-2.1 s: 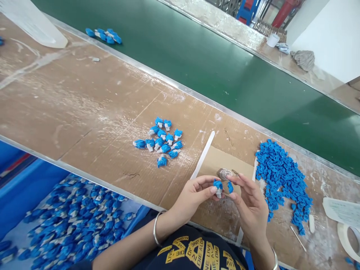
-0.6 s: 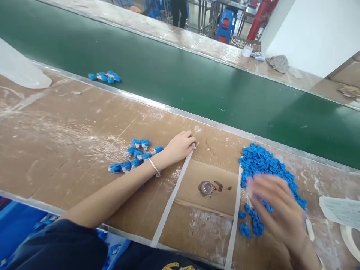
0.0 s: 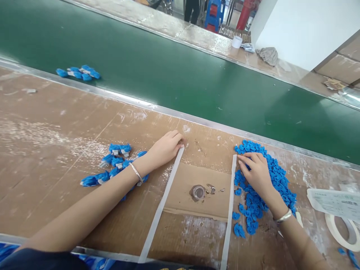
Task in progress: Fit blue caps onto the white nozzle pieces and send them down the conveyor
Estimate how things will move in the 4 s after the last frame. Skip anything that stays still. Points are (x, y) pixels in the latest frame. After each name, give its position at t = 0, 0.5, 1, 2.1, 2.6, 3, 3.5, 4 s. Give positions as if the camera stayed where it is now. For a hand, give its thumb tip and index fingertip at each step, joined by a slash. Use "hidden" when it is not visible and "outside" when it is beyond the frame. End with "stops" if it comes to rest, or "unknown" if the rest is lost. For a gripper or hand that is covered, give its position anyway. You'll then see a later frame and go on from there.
left hand: (182, 145)/(184, 146) (181, 144)/(183, 149) (181, 146)/(182, 151) (181, 149)/(180, 153) (181, 149)/(180, 153) (181, 149)/(180, 153) (180, 149)/(180, 154) (179, 145)/(178, 149)
right hand: (242, 161)/(238, 159) (238, 154)/(236, 157) (239, 156)/(237, 157) (241, 158)/(236, 158) (240, 157)/(235, 157) (241, 155)/(237, 156) (240, 154)/(237, 157) (239, 157)/(235, 157)

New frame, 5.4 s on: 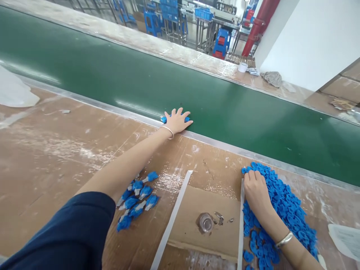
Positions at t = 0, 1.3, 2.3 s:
bunch of blue-and-white nozzle pieces: (175, 119) (181, 138) (197, 165)
left hand: (192, 122)/(190, 114) (195, 134)/(196, 129) (189, 145)/(193, 142)

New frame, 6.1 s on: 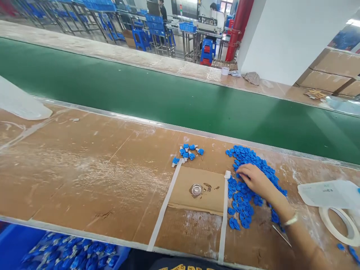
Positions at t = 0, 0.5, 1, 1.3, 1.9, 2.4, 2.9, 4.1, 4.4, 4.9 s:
bunch of blue-and-white nozzle pieces: (188, 153) (201, 153) hidden hidden hidden hidden hidden hidden hidden hidden
blue-and-white nozzle piece: (175, 161) (174, 165) (172, 168) (174, 192) (185, 193) (188, 199) (189, 210) (145, 169) stops
blue cap: hidden hidden hidden hidden (194, 193) (192, 198) (189, 207) hidden hidden hidden
blue-and-white nozzle piece: hidden hidden (176, 162) (176, 162) (176, 162) (176, 162) (176, 162) (175, 162) (175, 172) (179, 195)
right hand: (241, 171)/(235, 171) (239, 179)/(236, 175) (244, 187)/(231, 178) (240, 181)/(236, 178) (196, 195)/(192, 188) (192, 203)/(190, 193) (196, 224)/(194, 202) (245, 226)/(242, 217) (241, 223)/(238, 215) (207, 200)/(204, 186)

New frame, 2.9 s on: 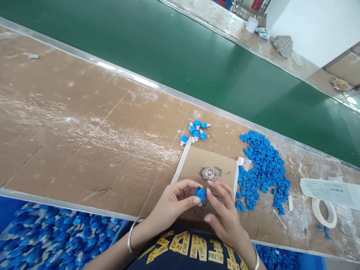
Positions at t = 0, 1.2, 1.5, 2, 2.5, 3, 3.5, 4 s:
blue-and-white nozzle piece: (200, 195) (147, 143) stops
blue-and-white nozzle piece: (184, 140) (183, 140) (186, 154) (192, 181) (196, 187) (201, 194) (163, 154) (157, 150)
blue cap: hidden hidden hidden (219, 180) (211, 188) (204, 192) hidden hidden
left hand: (199, 195)/(199, 189) (184, 142)/(186, 137) (186, 158)/(187, 151) (192, 185)/(191, 176) (196, 192)/(195, 182) (203, 199)/(197, 192) (163, 159)/(168, 154) (195, 140)/(198, 136)
right hand: (211, 212)/(210, 190) (250, 210)/(247, 201) (246, 207)/(244, 199) (222, 188)/(221, 174) (214, 193)/(215, 180) (207, 204)/(201, 196) (246, 189)/(242, 184) (251, 187)/(250, 181)

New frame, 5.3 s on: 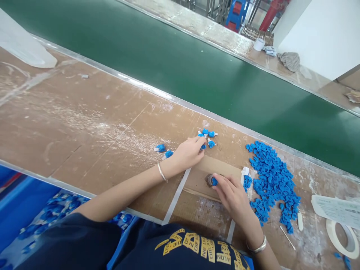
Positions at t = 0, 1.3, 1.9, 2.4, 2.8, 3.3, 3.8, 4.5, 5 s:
blue-and-white nozzle piece: (202, 147) (209, 201) (173, 163) stops
blue cap: (214, 181) (213, 201) hidden hidden hidden hidden hidden hidden hidden
blue-and-white nozzle piece: hidden (202, 138) (202, 138) (202, 138) (201, 138) (201, 146) (218, 195) (206, 181) (168, 141)
blue cap: hidden hidden hidden hidden (241, 190) (215, 183) (227, 196) hidden hidden
left hand: (199, 150)/(204, 148) (213, 208)/(209, 195) (175, 192)/(182, 184) (191, 204)/(190, 214) (197, 141)/(204, 140) (201, 152)/(203, 146) (221, 202)/(222, 189) (204, 186)/(206, 177) (202, 208)/(213, 209)
right hand: (216, 187)/(211, 174) (214, 227)/(211, 205) (248, 190)/(241, 185) (247, 198)/(241, 192) (242, 194)/(240, 184) (218, 190)/(215, 177) (230, 201)/(232, 188) (246, 195)/(243, 185) (252, 186)/(247, 182)

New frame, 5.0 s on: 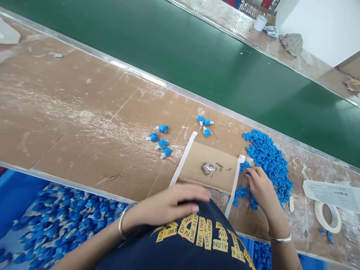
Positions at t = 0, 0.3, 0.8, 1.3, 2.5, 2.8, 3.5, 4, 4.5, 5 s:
blue-and-white nozzle piece: (207, 132) (207, 132) (206, 142) (204, 156) (192, 156) (178, 153) (144, 145) stops
blue cap: hidden hidden (226, 173) (216, 182) hidden hidden hidden hidden hidden hidden
blue-and-white nozzle piece: (201, 119) (201, 119) (201, 119) (201, 119) (201, 119) (201, 119) (195, 127) (195, 159) (196, 171) (199, 170)
left hand: (197, 195)/(209, 196) (175, 224)/(189, 229) (202, 134)/(211, 135) (205, 159)/(208, 147) (190, 160)/(196, 157) (174, 134)/(180, 133) (194, 128)/(196, 128) (197, 163)/(200, 158) (199, 174)/(201, 169) (201, 174)/(201, 166)
right hand: (248, 174)/(243, 171) (247, 184)/(244, 181) (229, 179)/(230, 166) (216, 187)/(221, 171) (248, 169)/(247, 160) (249, 165)/(244, 162) (250, 175)/(243, 170) (256, 176)/(244, 169) (253, 177)/(244, 169) (213, 176)/(206, 163)

